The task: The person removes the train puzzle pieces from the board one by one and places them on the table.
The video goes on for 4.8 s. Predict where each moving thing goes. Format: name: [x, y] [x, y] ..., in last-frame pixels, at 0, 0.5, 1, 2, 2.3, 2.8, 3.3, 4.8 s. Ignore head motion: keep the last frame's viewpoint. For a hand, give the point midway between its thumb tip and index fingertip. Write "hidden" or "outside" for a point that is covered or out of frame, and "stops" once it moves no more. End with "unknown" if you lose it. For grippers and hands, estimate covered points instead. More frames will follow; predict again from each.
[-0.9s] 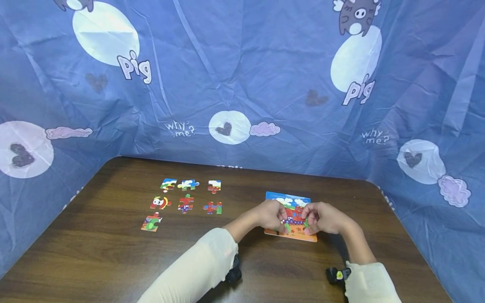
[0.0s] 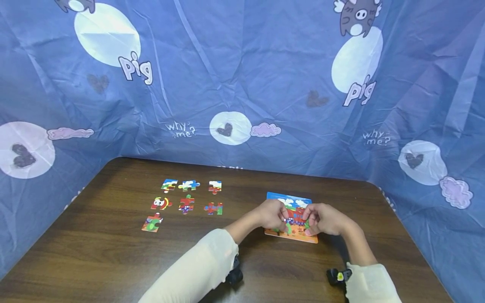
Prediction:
orange puzzle edge piece with green plant: [291, 228] [285, 225] [266, 219] [203, 216] [189, 221] [183, 225] stops
left hand: [282, 221] [279, 215] [260, 209] [198, 207] [186, 210] [182, 215] [182, 214] [273, 214]

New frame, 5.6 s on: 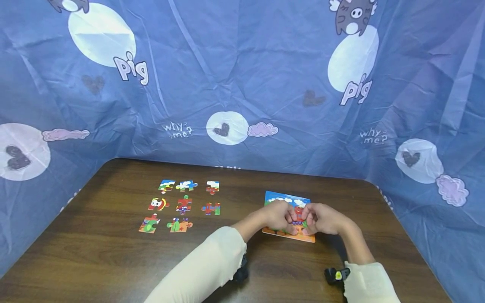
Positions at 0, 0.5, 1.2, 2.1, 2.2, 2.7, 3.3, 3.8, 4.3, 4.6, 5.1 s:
orange puzzle corner piece with green bush: [304, 228] [304, 228] [304, 228] [304, 227] [304, 226] [305, 226] [305, 225] [303, 224] [274, 212] [259, 208] [225, 217]
left hand: [290, 223] [291, 224] [291, 224] [292, 226] [292, 226] [292, 226] [293, 221] [292, 215] [272, 200] [250, 200] [218, 208]

